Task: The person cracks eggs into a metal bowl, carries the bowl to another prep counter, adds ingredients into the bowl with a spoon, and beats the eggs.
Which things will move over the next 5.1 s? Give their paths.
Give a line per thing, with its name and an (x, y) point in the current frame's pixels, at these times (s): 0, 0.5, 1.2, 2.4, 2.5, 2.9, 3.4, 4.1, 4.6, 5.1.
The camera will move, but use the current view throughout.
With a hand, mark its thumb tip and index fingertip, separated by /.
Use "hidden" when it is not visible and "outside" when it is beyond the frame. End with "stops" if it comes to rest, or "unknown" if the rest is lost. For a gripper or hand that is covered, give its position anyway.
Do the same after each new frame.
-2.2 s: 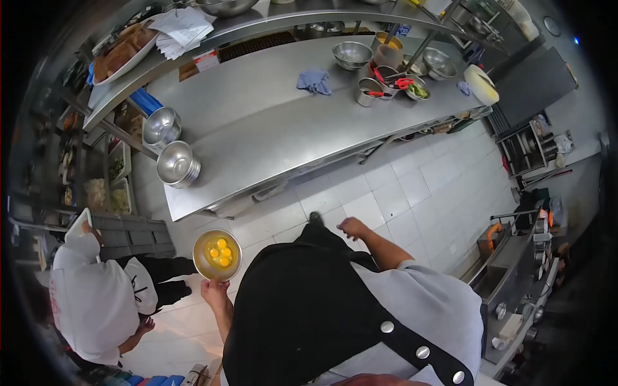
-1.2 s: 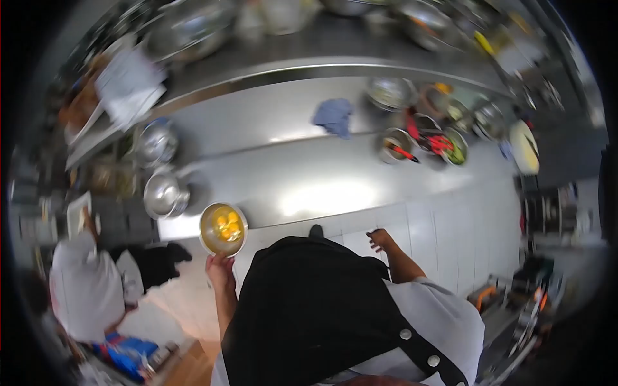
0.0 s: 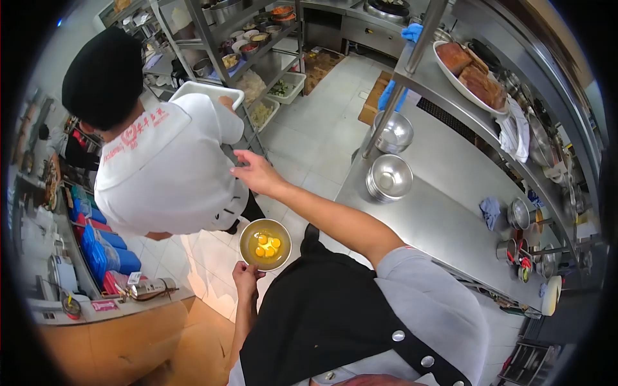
small metal bowl of eggs: (266, 245) (271, 177) (268, 126) (299, 60) (306, 53) (342, 44) (406, 40) (463, 79) (496, 106) (521, 119)
left hand: (255, 261)/(250, 264) (257, 189)/(253, 191) (243, 117)/(243, 117) (290, 63)/(288, 62) (298, 55)/(295, 55) (333, 43)/(331, 42) (398, 37)/(397, 35) (456, 71)/(456, 71) (491, 100)/(490, 98) (516, 112)/(515, 111)
right hand: (231, 168)/(235, 149) (220, 124)/(219, 102) (212, 129)/(201, 122) (340, 38)/(343, 39) (344, 33)/(346, 34) (375, 51)/(379, 55) (410, 69)/(413, 77) (476, 109)/(477, 116) (493, 117)/(492, 124) (529, 143)/(527, 146)

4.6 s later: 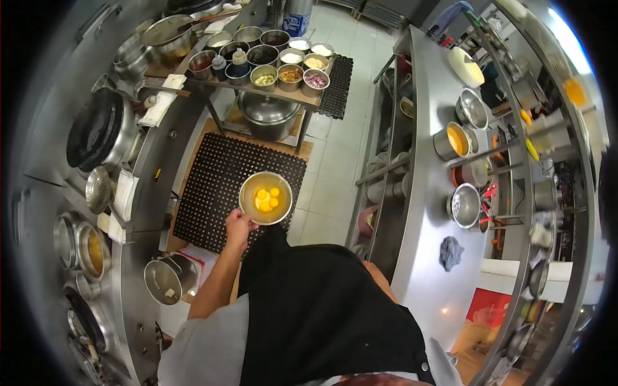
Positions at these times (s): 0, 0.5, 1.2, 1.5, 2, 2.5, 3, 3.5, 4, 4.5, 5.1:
small metal bowl of eggs: (266, 198) (273, 102) (276, 80) (280, 77) (287, 75) (289, 74) (292, 62) (292, 54) (294, 54) (280, 64) (275, 64)
metal seasoning spoon: (325, 65) (325, 65) (325, 47) (329, 51) (328, 57) (331, 56) (320, 40) (312, 42) (317, 43) (325, 37) (305, 39)
left hand: (252, 210)/(248, 214) (258, 113)/(254, 114) (271, 90)/(270, 91) (276, 87)/(274, 88) (283, 85)/(281, 86) (283, 82)/(282, 84) (286, 71)/(285, 72) (284, 63)/(282, 65) (286, 64)/(284, 65) (275, 73)/(273, 75) (267, 72)/(266, 73)
right hand: (357, 269)/(358, 261) (339, 101)/(338, 104) (328, 44)/(326, 46) (337, 45)/(335, 48) (335, 52)/(333, 55) (339, 49)/(336, 52) (335, 33)/(330, 36) (323, 35)/(319, 39) (329, 37)/(325, 40) (335, 34)/(332, 37) (312, 35)/(310, 38)

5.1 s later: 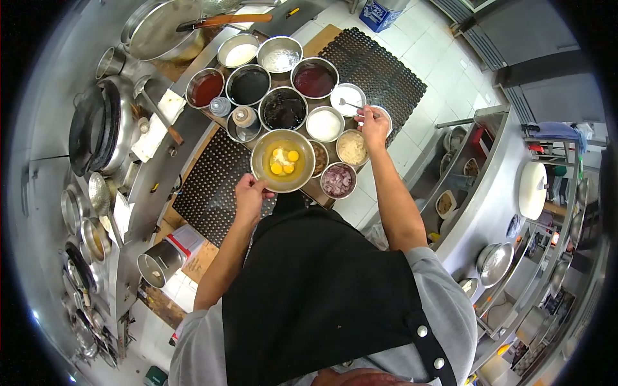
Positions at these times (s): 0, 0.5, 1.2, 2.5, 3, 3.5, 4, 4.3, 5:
small metal bowl of eggs: (283, 160) (298, 145) (286, 166) (300, 161) (277, 187) (287, 165) (282, 179) (298, 214) (342, 335)
metal seasoning spoon: (354, 105) (362, 119) (346, 131) (356, 134) (337, 133) (365, 151) (365, 164) stops
left hand: (265, 177)/(263, 178) (280, 160)/(277, 163) (272, 185)/(270, 186) (286, 181)/(285, 181) (268, 208)/(263, 213) (270, 185)/(266, 187) (261, 187)/(256, 186) (276, 210)/(272, 210) (336, 339)/(335, 337)
right hand: (368, 105)/(363, 105) (391, 125)/(383, 121) (360, 128)/(356, 128) (373, 132)/(367, 130) (349, 127)/(345, 127) (377, 145)/(371, 140) (370, 171)/(392, 170) (348, 249)/(353, 248) (278, 353)/(272, 352)

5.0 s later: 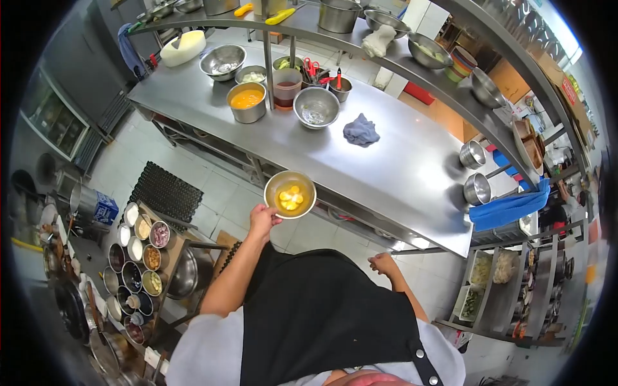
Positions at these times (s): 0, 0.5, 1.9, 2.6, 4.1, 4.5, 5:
small metal bowl of eggs: (290, 195) (332, 166) (347, 147) (347, 147) (352, 162) stops
metal fork: hidden hidden hidden (367, 144) (363, 169) (364, 175) (357, 178)
left hand: (275, 205)/(271, 206) (311, 162)/(308, 165) (274, 134)/(269, 131) (325, 148)/(321, 152) (340, 162)/(336, 162) stops
right hand: (369, 256)/(372, 263) (364, 138)/(371, 144) (319, 54)/(322, 53) (384, 142)/(382, 140) (369, 184)/(365, 189) stops

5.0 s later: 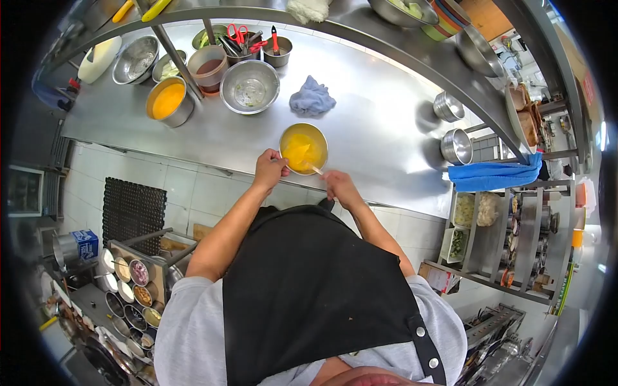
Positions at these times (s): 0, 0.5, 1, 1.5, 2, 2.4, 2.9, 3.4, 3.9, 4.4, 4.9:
metal fork: (314, 168) (316, 162) (313, 168) (321, 156) (315, 168) (314, 169) (315, 170) (318, 161) (310, 171) (314, 163) (319, 168)
left hand: (287, 156)/(283, 157) (278, 151)/(273, 149) (287, 152)/(282, 149) (289, 153)/(284, 150) (287, 153)/(282, 150) (286, 153)/(281, 150) (285, 154)/(279, 150) stops

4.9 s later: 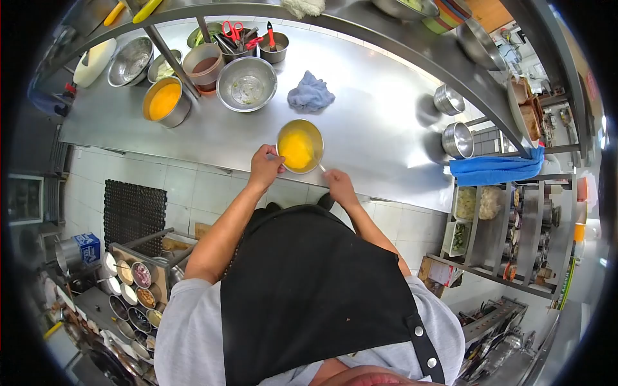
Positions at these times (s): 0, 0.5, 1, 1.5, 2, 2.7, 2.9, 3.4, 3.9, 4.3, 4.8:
left hand: (283, 155)/(277, 153) (286, 157)/(280, 156) (279, 155)/(275, 156) (290, 161)/(286, 164) (288, 161)/(283, 164) (288, 159)/(284, 160) (289, 160)/(287, 160) (294, 162)/(289, 162) (294, 165)/(288, 163) (294, 167)/(288, 168) (291, 165)/(286, 168)

